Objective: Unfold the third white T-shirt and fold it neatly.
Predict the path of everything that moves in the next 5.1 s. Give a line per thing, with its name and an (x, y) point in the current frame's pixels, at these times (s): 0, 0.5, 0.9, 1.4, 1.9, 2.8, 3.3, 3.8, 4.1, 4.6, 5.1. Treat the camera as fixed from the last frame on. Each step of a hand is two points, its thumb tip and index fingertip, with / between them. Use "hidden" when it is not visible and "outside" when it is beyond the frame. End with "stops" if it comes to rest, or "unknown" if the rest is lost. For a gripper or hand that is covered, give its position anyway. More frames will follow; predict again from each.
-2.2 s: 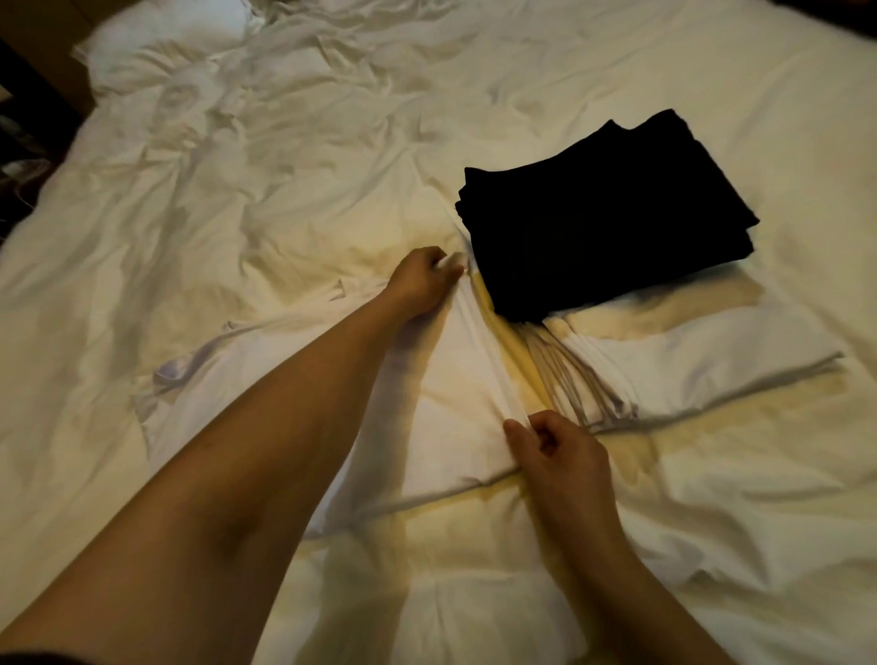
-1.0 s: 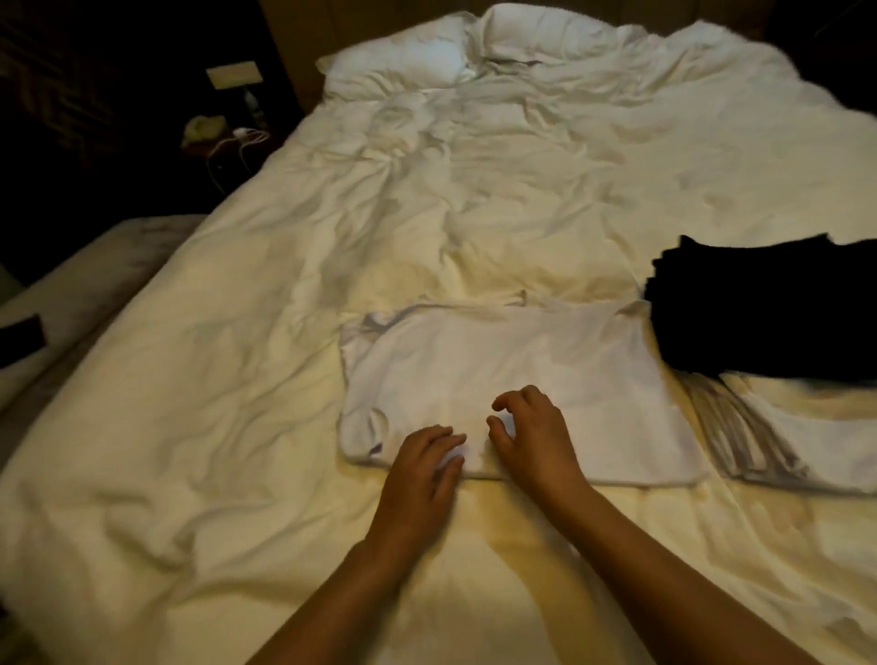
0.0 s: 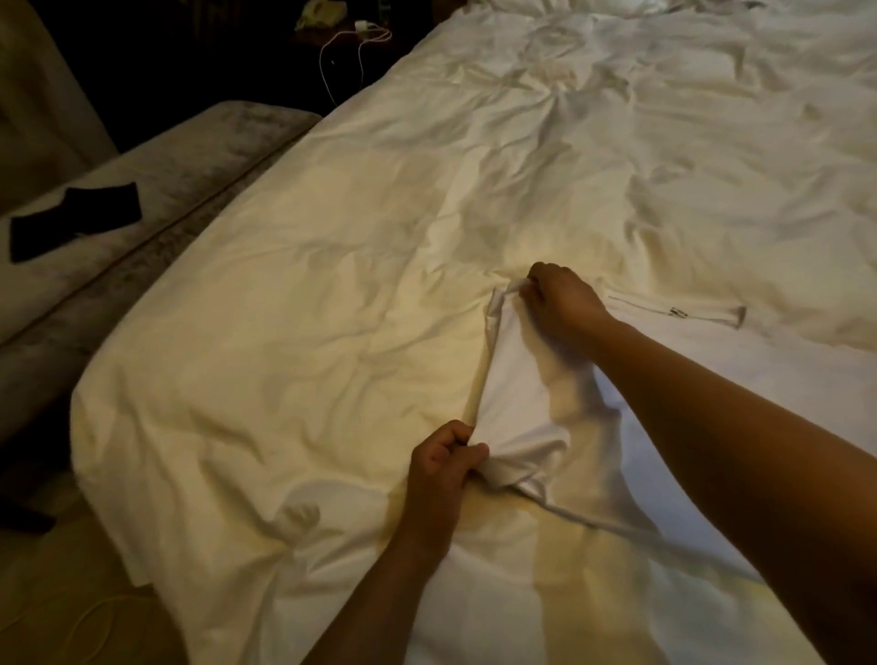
white T-shirt: (685, 418) (672, 417) (681, 421) (681, 421) (688, 458) (694, 521) (688, 519) (683, 523) (696, 542) (572, 471) (556, 471)
left hand: (489, 450)/(469, 464) (460, 440)/(421, 483) (456, 446)/(439, 445) (553, 537)/(557, 483) (512, 509)/(517, 503) (575, 397)/(541, 407) (668, 465)/(642, 410) outside/(863, 552) outside (509, 427)/(483, 418) (494, 397)/(483, 414)
right hand: (530, 285)/(536, 292) (516, 277)/(524, 291) (525, 314)/(526, 279) (704, 554)/(725, 515) outside/(869, 623) (871, 495)/outside outside outside outside (691, 518)/(685, 502) (643, 478)/(659, 464)

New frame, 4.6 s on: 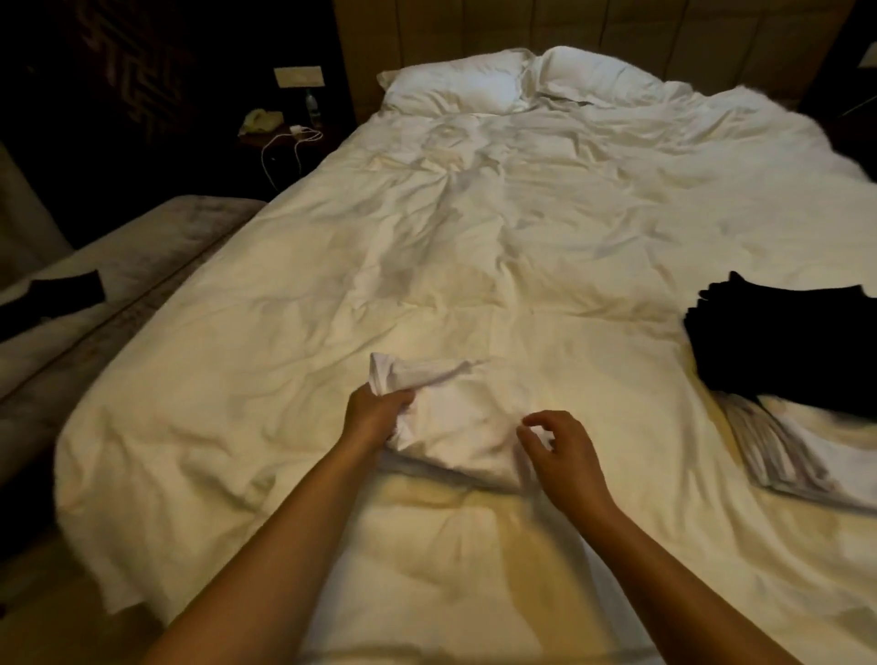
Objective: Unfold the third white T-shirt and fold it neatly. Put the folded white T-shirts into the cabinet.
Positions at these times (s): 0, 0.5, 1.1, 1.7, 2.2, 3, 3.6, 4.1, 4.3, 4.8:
white T-shirt: (459, 422) (452, 428) (447, 428) (651, 443) outside (870, 462) (864, 493) (874, 501) (809, 464) (569, 313)
stack of folded white T-shirts: (815, 450) (815, 450) (815, 450) (815, 450) (815, 450) (815, 450) (815, 450) (733, 528) (693, 505) (525, 409)
left hand: (408, 394)/(393, 395) (399, 378)/(393, 392) (397, 386)/(387, 417) (582, 385)/(562, 418) (809, 386)/(773, 415) (817, 415)/(741, 434) (773, 427)/(739, 442) (800, 451)/(793, 482) (735, 418)/(741, 445) (516, 253)/(530, 280)
right hand: (522, 427)/(522, 421) (502, 416)/(518, 409) (508, 412)/(507, 424) (743, 438)/(738, 432) outside outside outside outside outside/(871, 481) (631, 283)/(627, 298)

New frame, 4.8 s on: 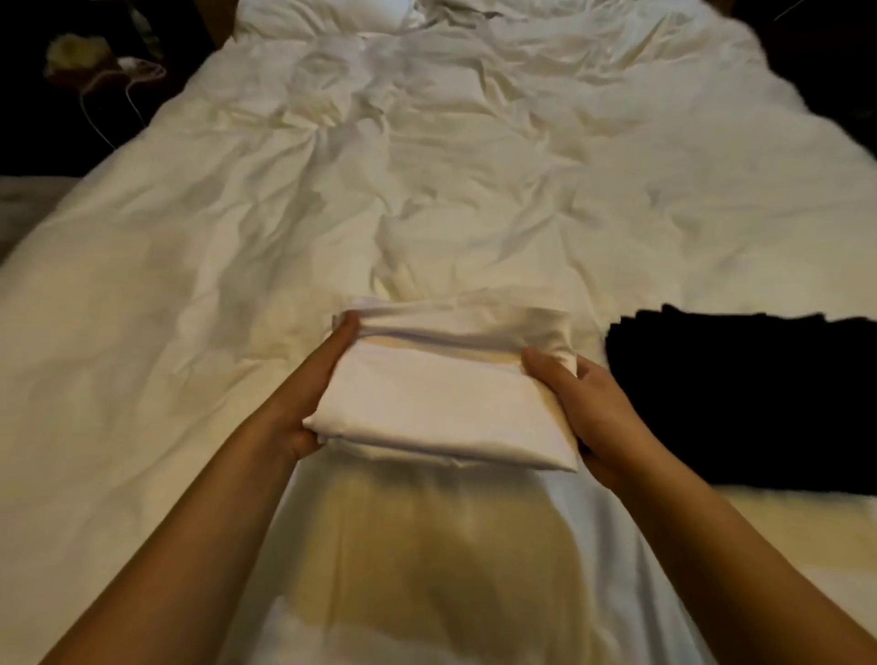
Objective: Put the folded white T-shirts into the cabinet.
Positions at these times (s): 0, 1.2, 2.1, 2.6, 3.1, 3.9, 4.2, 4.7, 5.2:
white T-shirt: (449, 384) hidden hidden hidden hidden outside outside outside outside
stack of folded white T-shirts: (432, 454) outside outside outside outside outside outside outside outside

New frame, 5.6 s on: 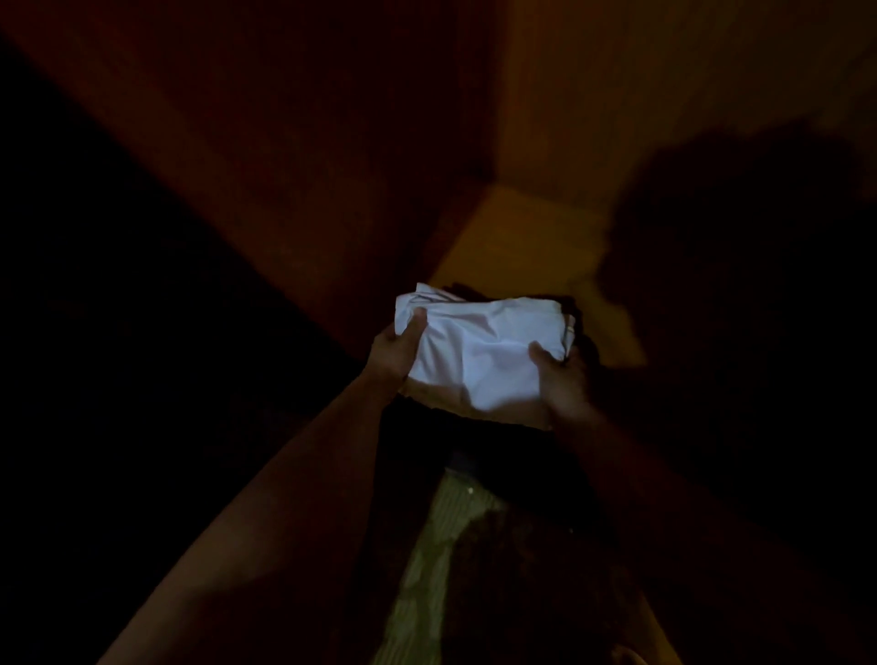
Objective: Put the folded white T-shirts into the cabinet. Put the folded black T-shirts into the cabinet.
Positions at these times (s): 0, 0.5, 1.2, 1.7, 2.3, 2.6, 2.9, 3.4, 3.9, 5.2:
white T-shirt: (482, 354) (479, 338) (483, 273) (482, 284) stops
stack of folded white T-shirts: (477, 409) (471, 380) (480, 298) (481, 290) hidden hidden hidden hidden hidden hidden
left hand: (425, 313)/(426, 325) (440, 296)/(423, 280) (451, 318)/(457, 287) (452, 319)/(448, 269) unknown
right hand: (528, 346)/(560, 340) (500, 346)/(536, 312) (476, 330)/(488, 279) (485, 353)/(500, 310) unknown

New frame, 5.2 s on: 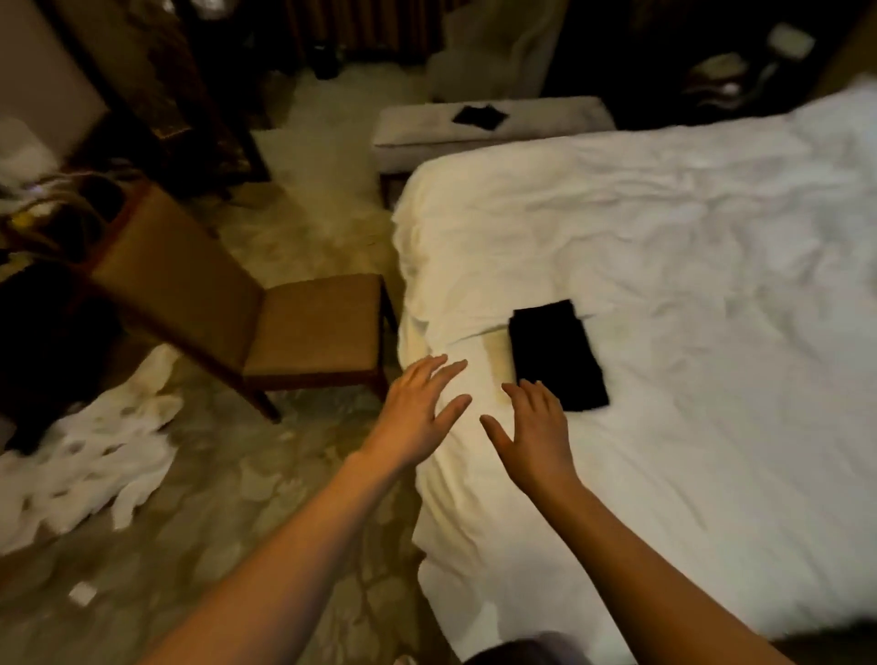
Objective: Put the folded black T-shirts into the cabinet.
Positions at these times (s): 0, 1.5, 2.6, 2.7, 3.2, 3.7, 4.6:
stack of folded black T-shirts: (558, 355) (555, 361) (617, 398) (655, 436) outside outside hidden
left hand: (467, 394)/(462, 360) (567, 334)/(569, 327) (651, 350)/(630, 376) (694, 382)/(669, 409) outside outside unknown
right hand: (484, 413)/(506, 383) (577, 369)/(603, 403) (646, 419)/(628, 435) (688, 461)/(667, 481) outside unknown

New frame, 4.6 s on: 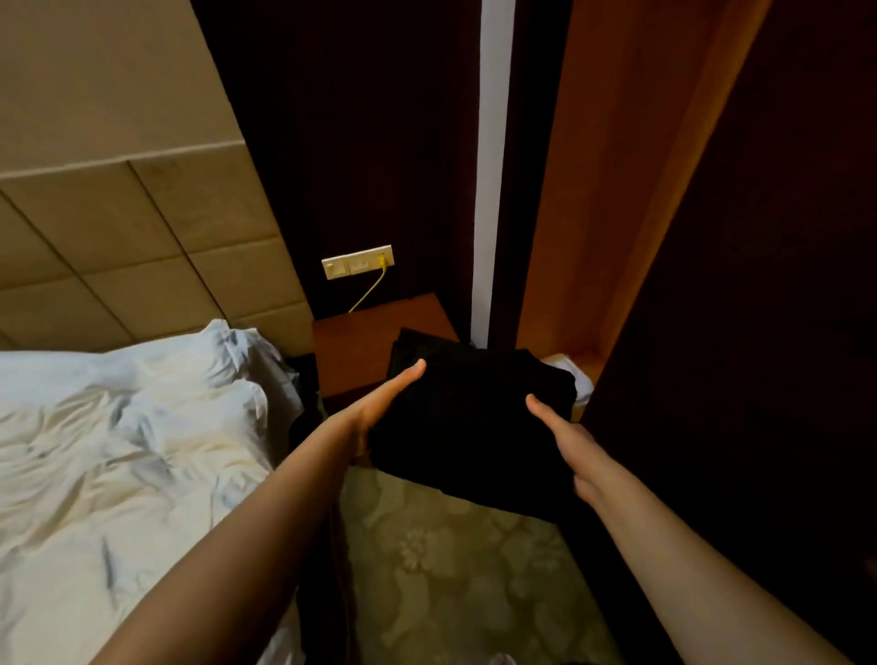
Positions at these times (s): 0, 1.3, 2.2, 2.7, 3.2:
stack of folded black T-shirts: (473, 422) (527, 346) (543, 401) (543, 392) (544, 392)
left hand: (428, 363)/(437, 398) (521, 315)/(516, 333) (541, 376)/(537, 384) (544, 364)/(538, 357) (527, 403)/(543, 384)
right hand: (523, 400)/(521, 414) (552, 339)/(559, 350) (559, 402)/(563, 414) (558, 398)/(575, 397) (528, 408)/(551, 392)

